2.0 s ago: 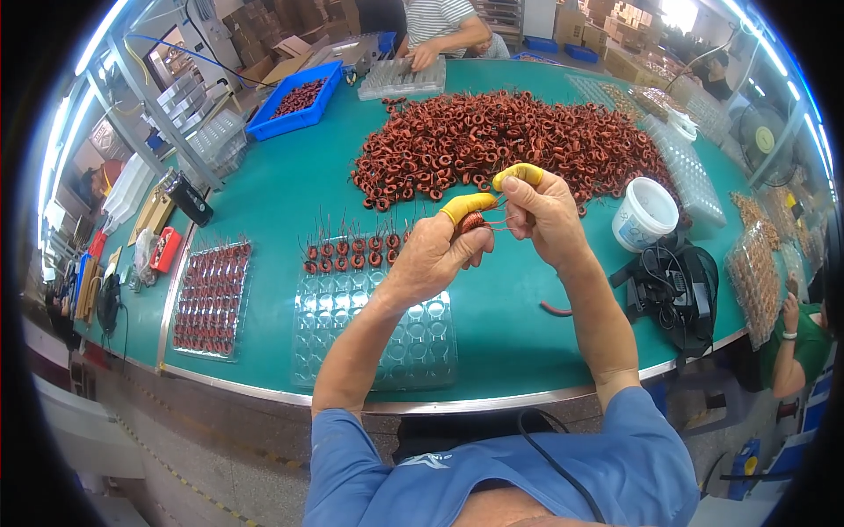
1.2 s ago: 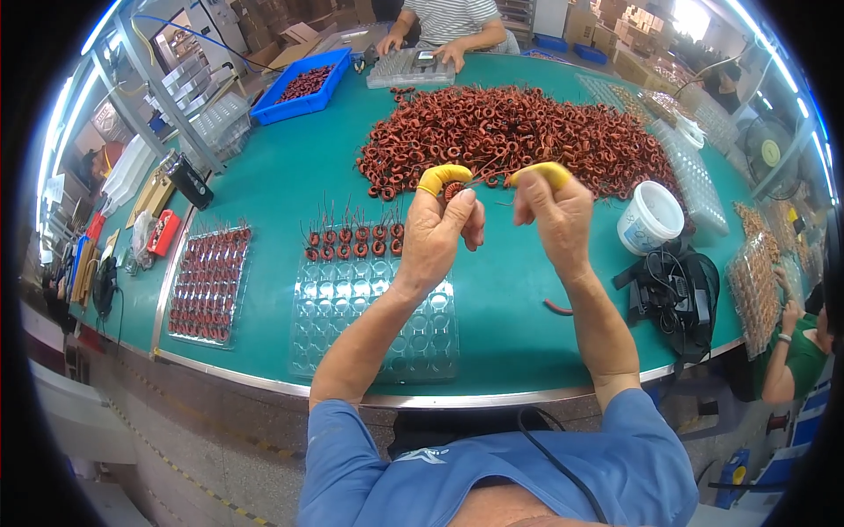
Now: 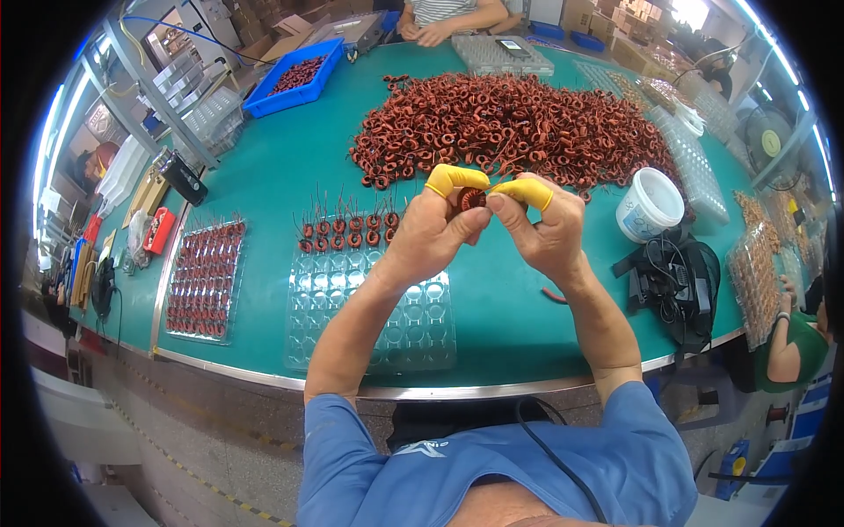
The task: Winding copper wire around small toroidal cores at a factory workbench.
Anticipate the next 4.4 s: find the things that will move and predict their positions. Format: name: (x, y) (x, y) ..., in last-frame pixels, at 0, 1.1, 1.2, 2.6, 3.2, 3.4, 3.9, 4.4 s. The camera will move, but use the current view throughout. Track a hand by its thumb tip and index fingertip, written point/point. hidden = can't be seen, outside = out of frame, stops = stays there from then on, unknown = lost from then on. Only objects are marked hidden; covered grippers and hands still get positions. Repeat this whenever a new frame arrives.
copper-wound toroidal coil: (472, 200) (476, 195) (477, 196) (458, 189) (476, 184) (465, 184) (464, 189) hidden
left hand: (490, 213)/(481, 181) (490, 199)/(481, 182) (492, 201)/(483, 184) (466, 183)/(480, 175) (470, 184)/(479, 182) (458, 178)/(472, 171) (471, 186)/(478, 168) (550, 258)/(552, 215)
right hand: (489, 200)/(496, 197) (491, 202)/(497, 177) (489, 201)/(495, 178) (502, 182)/(485, 144) (488, 175)/(485, 161) (504, 165)/(489, 152) (505, 162)/(489, 157) (429, 165)/(422, 172)

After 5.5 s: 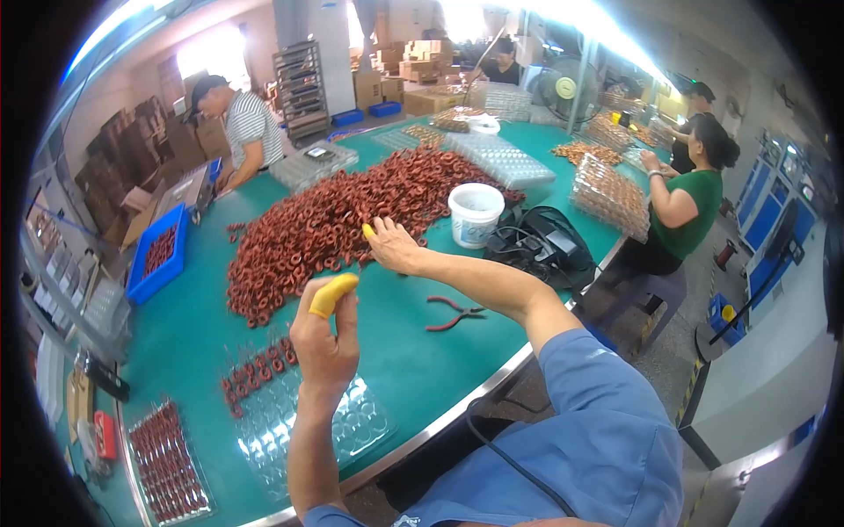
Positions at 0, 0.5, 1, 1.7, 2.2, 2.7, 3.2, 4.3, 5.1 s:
copper-wound toroidal coil: hidden hidden hidden (357, 353) (314, 406) (307, 415) (284, 389) (279, 361) (287, 361)
left hand: (349, 295)/(350, 284) (353, 298)/(357, 292) (356, 310)/(339, 294) (367, 361)/(367, 350) (328, 406)/(323, 397) (325, 426)/(321, 399) (286, 394)/(294, 377) (261, 363)/(271, 355) (279, 376)/(274, 360)
right hand: (373, 250)/(371, 237) (388, 250)/(391, 250) (364, 253)/(372, 258) (364, 337)/(361, 335) (325, 391)/(307, 371) (317, 392)/(307, 385) (303, 377)/(293, 358) (286, 327)/(283, 341) (287, 333)/(283, 344)

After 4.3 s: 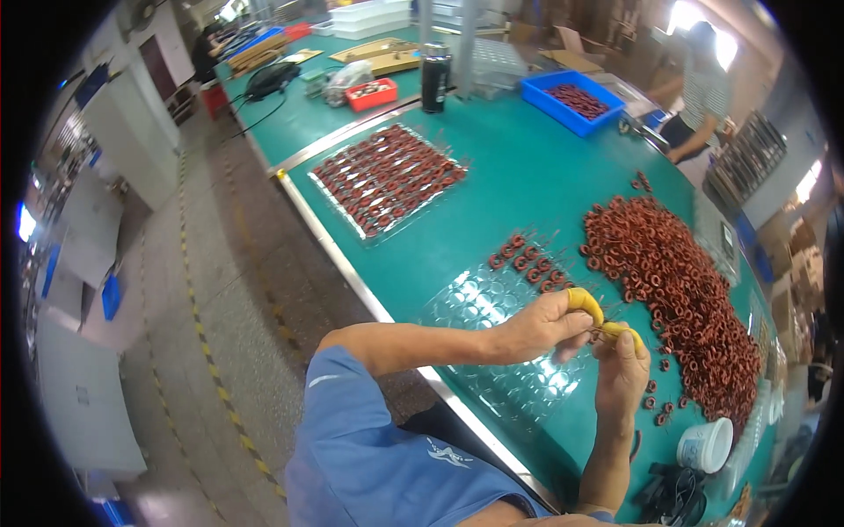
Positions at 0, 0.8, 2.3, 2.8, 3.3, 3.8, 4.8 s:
copper-wound toroidal coil: (592, 333) (600, 357) (598, 400) outside (619, 459) (605, 389) (602, 368)
left hand: (591, 319)/(599, 325) (587, 350)/(598, 334) (576, 369)/(589, 354) (635, 491)/(641, 479) (626, 438)/(632, 423) (593, 383)/(594, 369) (588, 372)/(588, 355)
right hand: (626, 333)/(609, 328) (625, 341)/(608, 331) (631, 399)/(616, 395) outside/(654, 512) (638, 450)/(620, 443) (624, 386)/(609, 387) (612, 364)/(604, 370)

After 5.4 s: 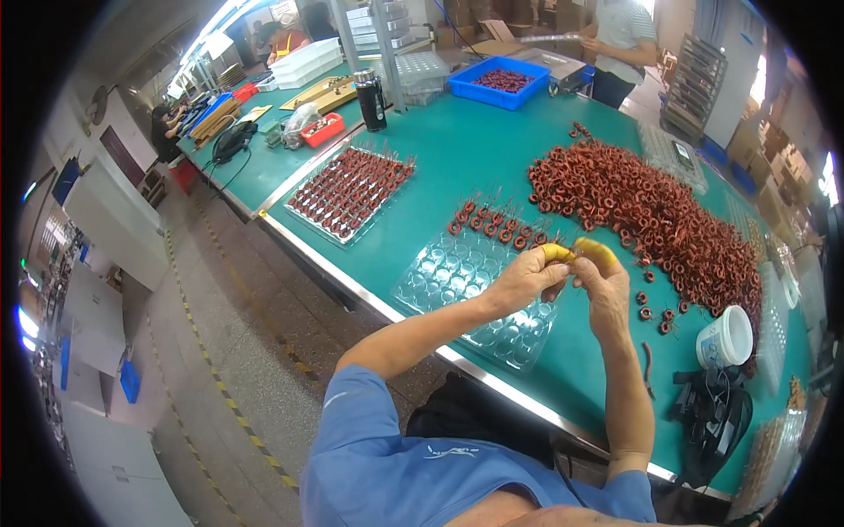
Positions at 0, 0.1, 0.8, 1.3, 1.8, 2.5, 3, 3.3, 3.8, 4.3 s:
copper-wound toroidal coil: (559, 267) (560, 275) (483, 263) (464, 232) hidden hidden (469, 235) stops
copper-wound toroidal coil: hidden hidden hidden hidden hidden hidden hidden (621, 290) (582, 298) (574, 304)
left hand: (567, 269)/(573, 269) (567, 269)/(570, 277) (493, 261)/(497, 254) (465, 227)/(463, 223) (470, 228)/(469, 225) (469, 238)/(472, 232) (519, 255)/(523, 246) (566, 277)/(568, 267) (577, 293)/(586, 303) (575, 301)/(585, 305)
right hand: (579, 257)/(577, 246) (576, 261)/(576, 252) (597, 250)/(581, 248) (596, 252)/(584, 248) (628, 267)/(631, 254) (640, 293)/(645, 289) (658, 298)/(660, 300) (632, 282)/(627, 273) (593, 287)/(598, 268) (588, 298)/(595, 279)

